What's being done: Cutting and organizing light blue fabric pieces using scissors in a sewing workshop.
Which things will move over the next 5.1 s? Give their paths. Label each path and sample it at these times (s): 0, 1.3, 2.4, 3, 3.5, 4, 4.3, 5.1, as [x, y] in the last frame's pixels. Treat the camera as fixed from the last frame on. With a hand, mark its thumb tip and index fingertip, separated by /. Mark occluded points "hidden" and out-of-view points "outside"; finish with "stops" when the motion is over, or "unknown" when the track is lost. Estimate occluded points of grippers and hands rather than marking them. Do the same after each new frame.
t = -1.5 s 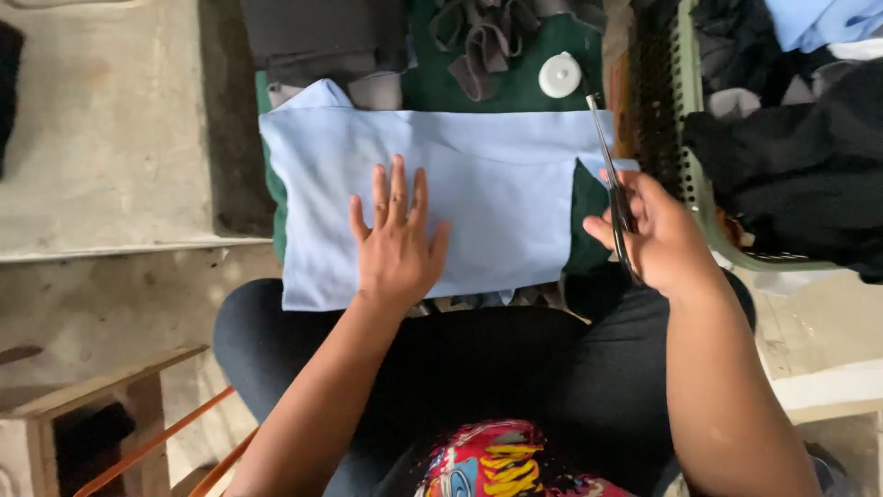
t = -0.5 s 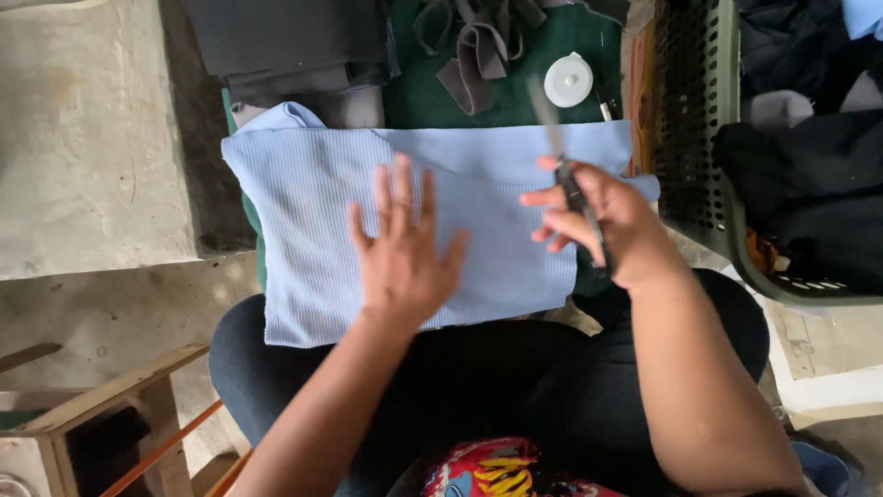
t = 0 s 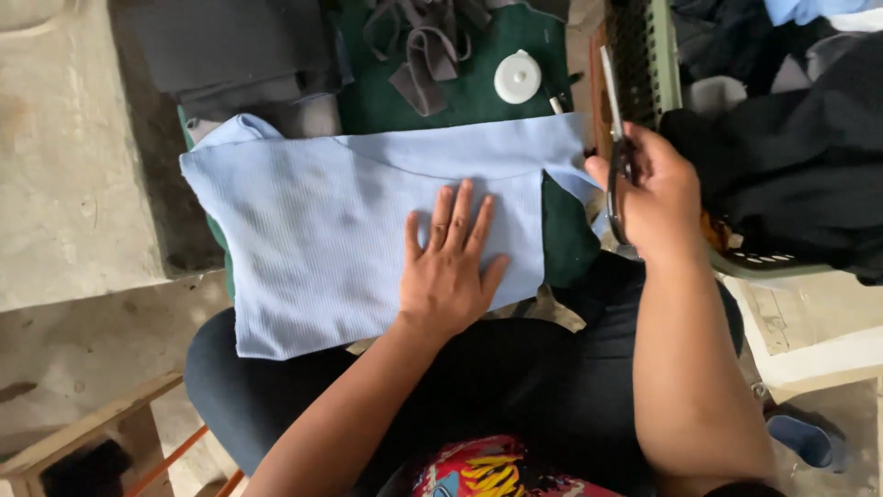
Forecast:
black-handled scissors: [618, 152] [623, 202] [645, 178] [634, 168] [638, 171] [634, 173] stops
left hand: [508, 262]/[488, 198] [542, 263]/[537, 199] [530, 145]/[536, 135] [524, 148]/[555, 148] [536, 157]/[551, 165] [538, 159]/[563, 158] stops
right hand: [586, 165]/[622, 124] [611, 221]/[605, 189] [658, 194]/[639, 173] [648, 172]/[622, 160] [659, 180]/[624, 163] [648, 179]/[622, 164] [647, 190]/[621, 165] [645, 177]/[617, 165]

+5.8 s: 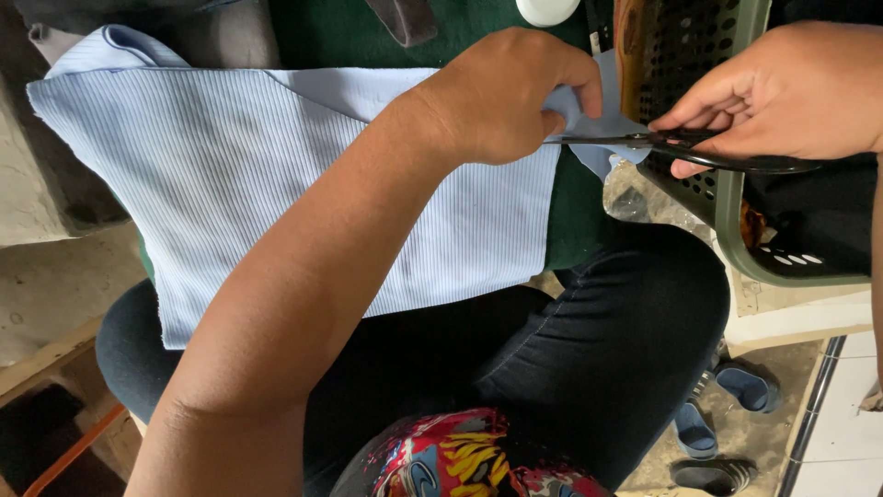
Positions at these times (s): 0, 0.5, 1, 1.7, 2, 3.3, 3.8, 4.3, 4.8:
black-handled scissors: [671, 142] [673, 142] [673, 143] [673, 141] [674, 142] [673, 157] [659, 154] [649, 154] [645, 155]
right hand: [692, 158]/[655, 133] [696, 156]/[659, 133] [695, 156]/[661, 134] [697, 160]/[664, 128] [699, 156]/[669, 128] [668, 220]/[659, 126] [655, 207]/[640, 127] [665, 166]/[635, 127] [666, 163]/[629, 130]

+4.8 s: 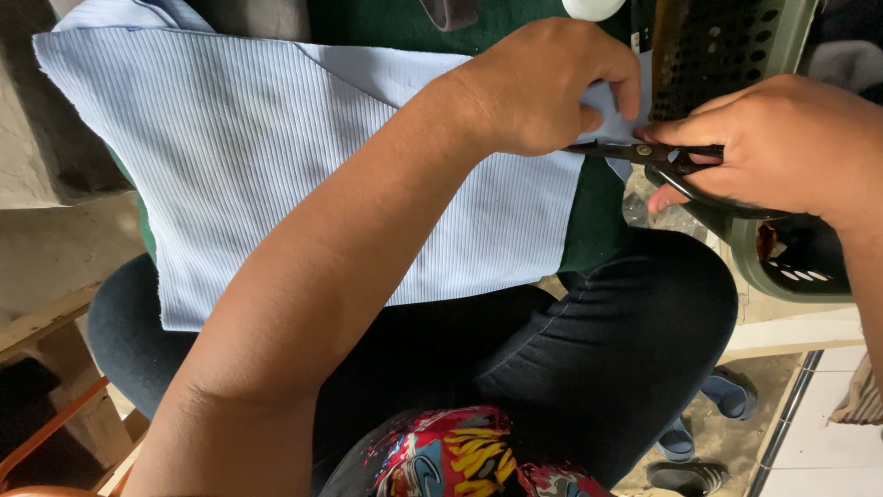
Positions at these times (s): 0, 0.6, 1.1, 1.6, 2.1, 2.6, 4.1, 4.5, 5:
black-handled scissors: [665, 157] [661, 159] [653, 159] [653, 160] [654, 160] [646, 167] [626, 166] [624, 164] [615, 167]
left hand: [591, 116]/[627, 119] [595, 113]/[628, 118] [593, 111]/[628, 116] [597, 110]/[631, 115] [598, 110]/[631, 115] [595, 108]/[634, 114] [594, 107]/[623, 106] [592, 104]/[625, 106] [588, 102]/[623, 97]
right hand: [686, 166]/[650, 131] [660, 218]/[643, 135] [650, 213]/[630, 144] [659, 197]/[634, 146] [666, 178]/[642, 142] [632, 244]/[668, 141] [607, 231]/[654, 139] [607, 225]/[659, 141] [596, 229]/[643, 143]

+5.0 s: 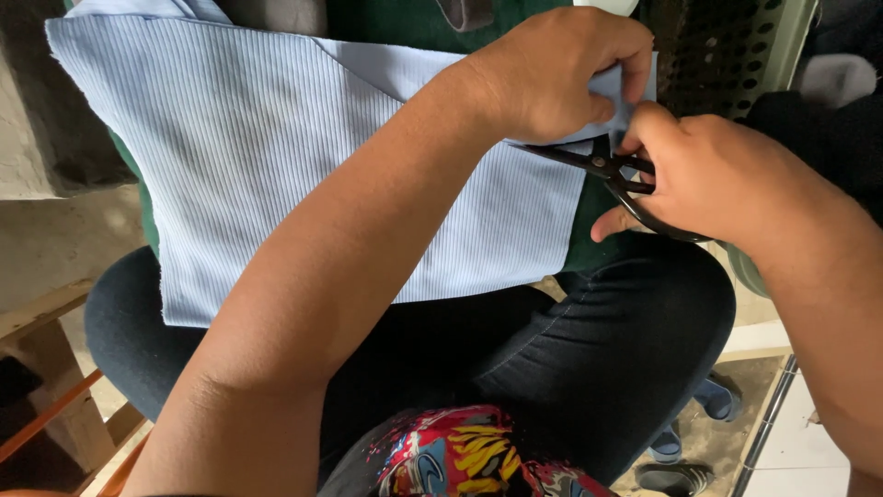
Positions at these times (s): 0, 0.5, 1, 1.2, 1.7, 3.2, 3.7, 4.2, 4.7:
black-handled scissors: [614, 171] [608, 170] [608, 169] [608, 168] [602, 169] [596, 170] [577, 170] stops
left hand: [592, 107]/[625, 104] [594, 107]/[624, 100] [597, 106]/[626, 97] [580, 101]/[631, 71] [523, 104]/[575, 80] [529, 96]/[577, 69] stops
right hand: [596, 231]/[641, 149] [585, 229]/[637, 151] [588, 225]/[637, 150] [597, 219]/[633, 147] [577, 232]/[625, 146] [568, 241]/[619, 149] [547, 237]/[599, 143] stops

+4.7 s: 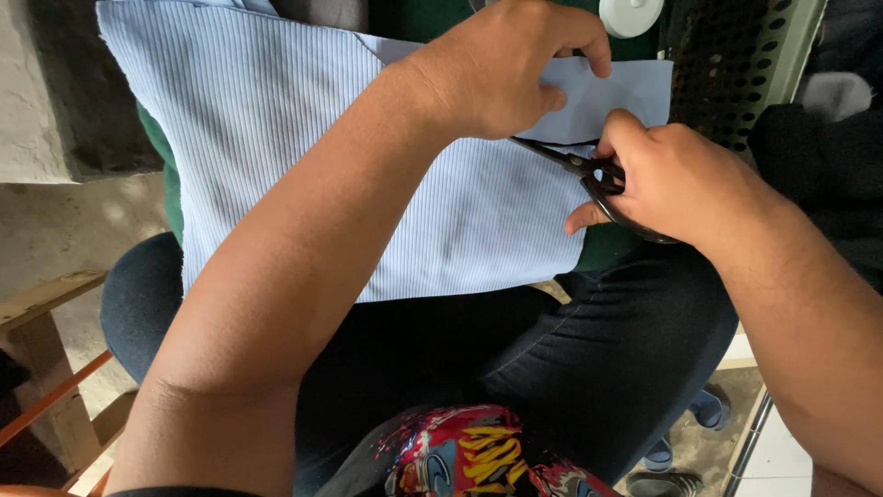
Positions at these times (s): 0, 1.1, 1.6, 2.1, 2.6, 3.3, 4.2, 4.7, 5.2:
black-handled scissors: [590, 173] [573, 171] [573, 170] [575, 169] [570, 172] [549, 165] stops
left hand: [552, 95]/[599, 72] [552, 91]/[601, 72] [554, 91]/[603, 69] [555, 89]/[602, 64] [560, 89]/[605, 63] [562, 89]/[608, 62] [562, 86]/[604, 58] [544, 84]/[586, 51] [482, 66]/[527, 32]
right hand: [561, 232]/[613, 151] [543, 234]/[598, 154] [547, 233]/[597, 153] [551, 229]/[599, 154] [547, 243]/[593, 157] [525, 224]/[574, 148] [524, 224]/[576, 148] [536, 238]/[581, 153] [526, 222]/[573, 152]

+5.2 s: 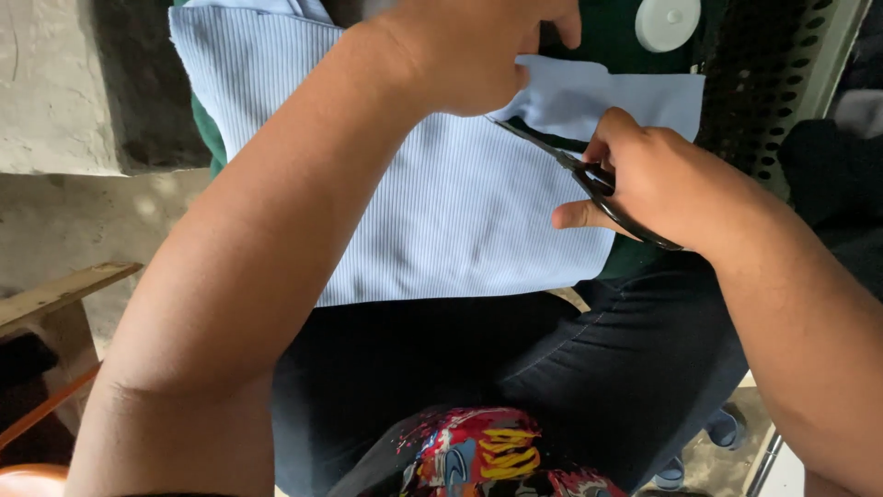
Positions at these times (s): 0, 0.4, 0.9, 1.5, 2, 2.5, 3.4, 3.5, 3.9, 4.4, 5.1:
black-handled scissors: [579, 173] [570, 170] [569, 168] [569, 170] [567, 169] [566, 169] [572, 167] [569, 166] [556, 165] stops
left hand: [516, 74]/[562, 42] [519, 66]/[572, 42] [530, 68]/[573, 41] [533, 63]/[574, 35] [535, 63]/[569, 33] [528, 64]/[567, 36] [495, 65]/[544, 40] [500, 68]/[545, 33] [504, 63]/[552, 30] [507, 63]/[551, 29] [515, 63]/[552, 29]
right hand: [553, 226]/[600, 159] [543, 219]/[589, 160] [541, 217]/[589, 158] [542, 223]/[588, 161] [540, 220]/[588, 163] [540, 220]/[587, 162] [548, 222]/[594, 161] [540, 219]/[589, 160] [528, 209]/[574, 159] [528, 214]/[574, 154] [531, 221]/[575, 152]

